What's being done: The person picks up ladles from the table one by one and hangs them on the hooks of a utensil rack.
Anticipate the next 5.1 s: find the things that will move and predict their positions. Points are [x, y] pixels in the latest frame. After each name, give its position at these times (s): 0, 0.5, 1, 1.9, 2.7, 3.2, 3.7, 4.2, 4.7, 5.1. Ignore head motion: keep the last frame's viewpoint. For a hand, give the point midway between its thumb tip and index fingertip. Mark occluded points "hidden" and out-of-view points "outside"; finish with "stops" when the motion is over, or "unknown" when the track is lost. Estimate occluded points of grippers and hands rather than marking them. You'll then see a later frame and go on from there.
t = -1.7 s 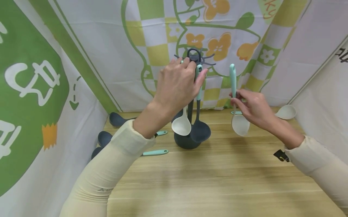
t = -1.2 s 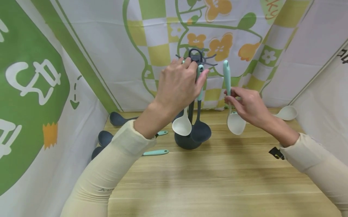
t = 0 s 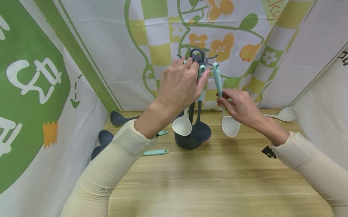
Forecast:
white ladle with mint handle: [223, 104] [215, 103] [211, 102] [208, 102] stops
right hand: [212, 99] [206, 98] [202, 96] [200, 98] [210, 100] [221, 102] [229, 103] [236, 105] [240, 110] [241, 111]

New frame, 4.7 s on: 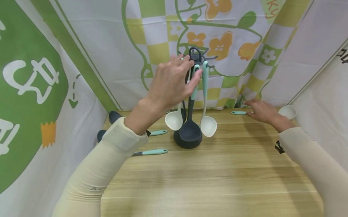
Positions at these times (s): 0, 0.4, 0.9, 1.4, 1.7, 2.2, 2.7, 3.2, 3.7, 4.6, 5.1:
white ladle with mint handle: [244, 113] [244, 113] [244, 113] [261, 113] [260, 112] [260, 112] [260, 113] [261, 112] [264, 110] [270, 104] [276, 102]
right hand: [239, 109] [240, 110] [242, 111] [242, 113] [242, 114] [241, 114] [243, 114] [246, 112] [247, 107] [257, 102] [264, 98]

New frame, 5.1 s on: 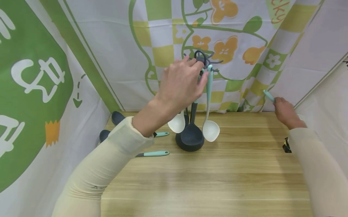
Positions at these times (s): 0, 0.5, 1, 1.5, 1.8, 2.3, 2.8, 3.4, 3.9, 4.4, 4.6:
white ladle with mint handle: [283, 107] [289, 107] [294, 107] [296, 106] [297, 105] [297, 104] [288, 104] [276, 104] [265, 105] [258, 107] [255, 107]
left hand: [198, 72] [197, 72] [196, 73] [196, 72] [195, 72] [194, 72] [194, 72] [193, 70] stops
right hand: [268, 103] [276, 101] [283, 100] [287, 99] [289, 97] [289, 94] [280, 95] [266, 96] [256, 98] [249, 99] [246, 100]

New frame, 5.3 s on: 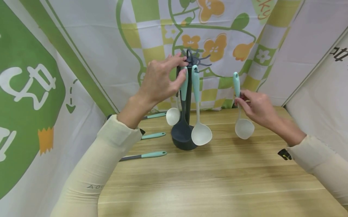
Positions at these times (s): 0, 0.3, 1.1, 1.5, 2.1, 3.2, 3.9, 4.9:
white ladle with mint handle: [239, 107] [236, 107] [224, 102] [222, 101] [220, 101] [212, 100] [207, 99] [200, 100]
right hand: [229, 99] [226, 99] [215, 96] [213, 95] [210, 94] [203, 95] [198, 93] [204, 88]

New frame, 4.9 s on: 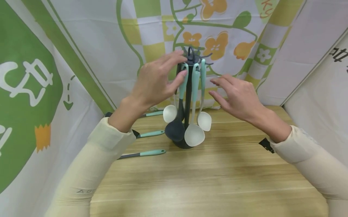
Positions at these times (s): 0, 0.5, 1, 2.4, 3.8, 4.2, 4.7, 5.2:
left hand: [180, 67] [156, 75] [148, 102] [138, 143] [135, 155] [136, 155] [134, 153] [133, 152]
right hand: [205, 87] [208, 77] [196, 72] [185, 69] [188, 72] [189, 71] [189, 72] [192, 72]

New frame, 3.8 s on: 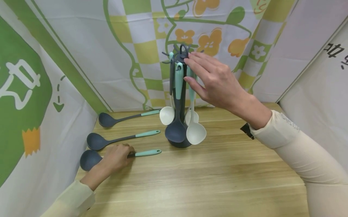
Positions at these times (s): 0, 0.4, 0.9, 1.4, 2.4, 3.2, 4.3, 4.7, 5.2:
dark blue ladle with mint handle: [121, 156] [121, 156] [120, 155] [120, 155] [119, 155] [116, 151] [117, 145] [118, 143] [121, 142]
left hand: [130, 156] [131, 155] [129, 154] [128, 153] [125, 155] [124, 148] [124, 140] [125, 139] [126, 137]
right hand: [180, 71] [181, 70] [181, 70] [184, 71] [186, 70] [175, 67] [181, 64] [183, 64] [185, 64]

